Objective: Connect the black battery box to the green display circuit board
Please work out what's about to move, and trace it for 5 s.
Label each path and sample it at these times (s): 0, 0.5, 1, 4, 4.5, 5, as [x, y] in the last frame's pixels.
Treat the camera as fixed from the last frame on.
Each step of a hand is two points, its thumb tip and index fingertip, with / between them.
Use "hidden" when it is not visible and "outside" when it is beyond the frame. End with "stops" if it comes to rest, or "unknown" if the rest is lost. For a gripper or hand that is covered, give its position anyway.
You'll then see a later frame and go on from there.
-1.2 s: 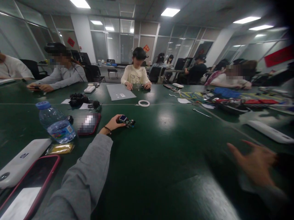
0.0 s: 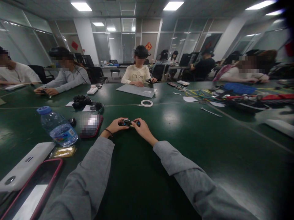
green display circuit board: [130, 123] [130, 122] [129, 122] hidden hidden [200, 121]
left hand: [128, 128]/[128, 119] [127, 124]/[127, 117] [124, 123]/[125, 117] stops
right hand: [133, 123]/[134, 121] [131, 128]/[130, 120] [131, 126]/[131, 118] unknown

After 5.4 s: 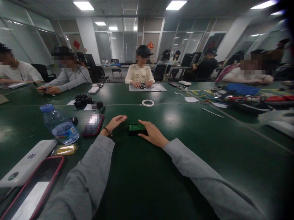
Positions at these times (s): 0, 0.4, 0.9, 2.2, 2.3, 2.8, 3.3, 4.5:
black battery box: [137, 131] [138, 131] [139, 129] [139, 125] [139, 126] [138, 124] stops
left hand: [126, 118]/[127, 117] [129, 124]/[131, 121] [132, 129]/[135, 123] [133, 132]/[134, 124] [132, 132]/[134, 123] [132, 130]/[132, 120] [133, 126]/[132, 118] [132, 127]/[131, 119]
right hand: [140, 134]/[140, 121] [141, 135]/[141, 123] [144, 132]/[143, 124] [142, 134]/[143, 122] [142, 133]/[144, 120] [143, 128]/[143, 119] [144, 127]/[142, 120] [141, 128]/[141, 119]

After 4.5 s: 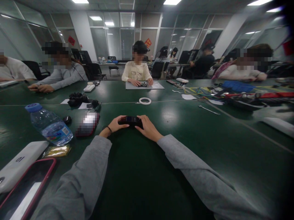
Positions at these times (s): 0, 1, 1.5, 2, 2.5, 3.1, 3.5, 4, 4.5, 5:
black battery box: [132, 121] [144, 109] [145, 115] stops
left hand: [128, 126]/[127, 117] [123, 123]/[125, 115] [124, 123]/[126, 117] [124, 124]/[127, 118] [122, 125]/[125, 114] [119, 123]/[117, 111] [119, 125]/[124, 116] [120, 120]/[113, 108] [123, 121]/[120, 109] [127, 124]/[125, 114]
right hand: [137, 127]/[137, 117] [148, 116]/[154, 106] [147, 119]/[150, 113] [148, 117]/[148, 112] [142, 120]/[140, 116] [141, 121]/[141, 114] [138, 124]/[138, 114] [145, 119]/[143, 116] [135, 130]/[131, 124] [138, 124]/[138, 114]

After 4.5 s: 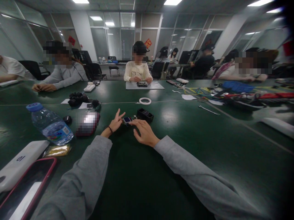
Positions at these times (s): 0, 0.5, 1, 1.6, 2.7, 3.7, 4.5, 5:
left hand: [123, 121]/[120, 108] [128, 123]/[125, 114] [127, 125]/[126, 117] [128, 127]/[127, 117] stops
right hand: [135, 130]/[131, 124] [138, 124]/[138, 114] [137, 126]/[138, 114] [136, 127]/[134, 117] [137, 126]/[132, 119] [135, 127]/[132, 118] [135, 127]/[133, 118] [137, 126]/[133, 119]

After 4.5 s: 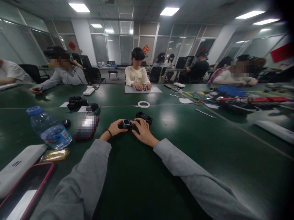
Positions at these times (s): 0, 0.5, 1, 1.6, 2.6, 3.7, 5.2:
right hand: [134, 130]/[132, 121] [136, 129]/[132, 122] [137, 129]/[131, 123] [138, 128]/[132, 121] [146, 120]/[148, 116] [146, 122]/[147, 114] [147, 119]/[147, 116]

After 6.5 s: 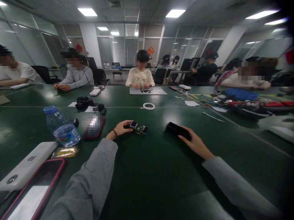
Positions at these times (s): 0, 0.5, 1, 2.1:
left hand: [133, 131]/[134, 121] [133, 131]/[134, 121] [132, 131]/[133, 121] [132, 124]/[133, 121]

